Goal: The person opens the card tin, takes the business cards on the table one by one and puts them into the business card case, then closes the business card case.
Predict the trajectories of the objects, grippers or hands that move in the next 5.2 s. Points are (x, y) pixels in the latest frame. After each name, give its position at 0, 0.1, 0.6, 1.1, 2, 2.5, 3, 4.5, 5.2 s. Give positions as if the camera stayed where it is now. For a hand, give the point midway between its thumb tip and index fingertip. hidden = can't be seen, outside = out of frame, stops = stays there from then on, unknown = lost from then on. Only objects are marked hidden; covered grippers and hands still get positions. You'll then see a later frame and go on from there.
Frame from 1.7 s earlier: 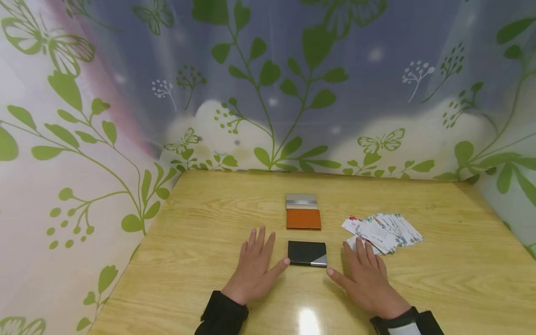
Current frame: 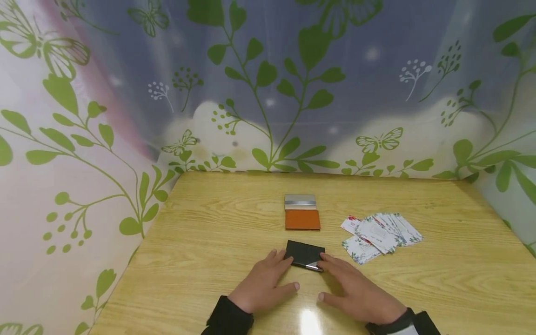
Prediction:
right hand: (315, 272) (315, 271) (312, 258) (303, 264) (304, 265) (295, 259) (303, 242) (369, 235) (375, 227)

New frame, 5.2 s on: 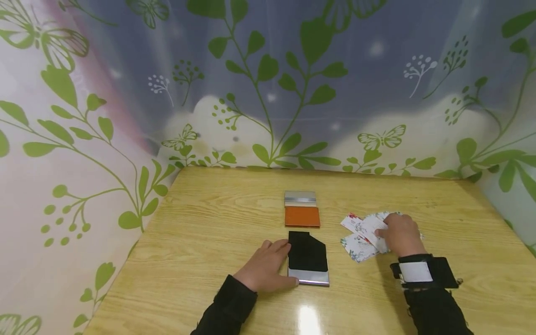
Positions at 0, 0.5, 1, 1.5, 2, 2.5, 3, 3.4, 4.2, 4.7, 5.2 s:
white business card: (375, 232) (331, 234) (309, 253) (305, 263) (300, 266) (307, 266) (307, 266) (307, 266) (307, 266) hidden hidden
white business card: hidden hidden (378, 235) (378, 235) (378, 235) (376, 233) (373, 232) (376, 236) (311, 249) (308, 257) (303, 264)
right hand: (375, 226) (331, 222) (306, 241) (302, 251) (304, 260) (342, 222) (376, 231) (382, 225) (312, 238) (308, 246) (308, 258)

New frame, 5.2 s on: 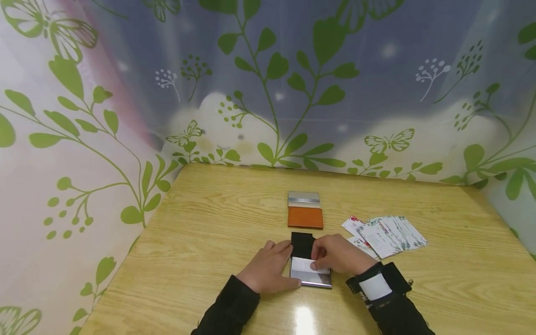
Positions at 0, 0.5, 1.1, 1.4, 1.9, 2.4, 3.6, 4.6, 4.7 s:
white business card: (380, 239) (380, 239) (380, 239) (375, 239) (381, 238) (374, 229) (308, 263) (306, 266) (310, 267)
right hand: (311, 259) (320, 243) (377, 238) (377, 234) (381, 231) (373, 222) (307, 255) (311, 253) (318, 246)

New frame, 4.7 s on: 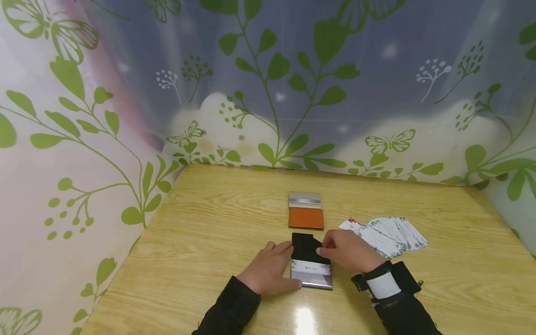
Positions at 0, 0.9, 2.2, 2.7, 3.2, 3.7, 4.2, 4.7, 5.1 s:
white business card: hidden (373, 238) (320, 253) (313, 256) (308, 261) (302, 266) (311, 267) stops
right hand: (319, 247) (371, 237) (319, 240) (312, 243) unknown

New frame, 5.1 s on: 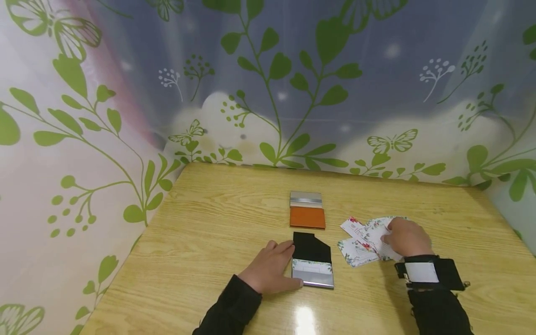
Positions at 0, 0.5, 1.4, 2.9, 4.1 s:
white business card: (382, 241) (354, 229) (317, 247) (312, 267) (312, 267)
right hand: (381, 232) (351, 219) (317, 236) (363, 229) (386, 234)

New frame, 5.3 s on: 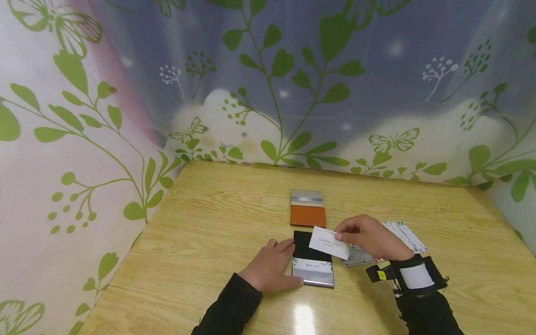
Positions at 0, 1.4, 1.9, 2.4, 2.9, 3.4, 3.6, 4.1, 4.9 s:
white business card: (329, 243) (307, 265) (313, 265) (313, 265) (313, 265) (313, 265) (313, 265) hidden hidden
white business card: hidden (389, 240) (385, 238) (381, 235) (387, 233) (349, 223) (325, 242) (313, 257) (306, 265)
right hand: (333, 231) (314, 259) (360, 231) (377, 235) (383, 217) (346, 209) (326, 227) (312, 243) (312, 258)

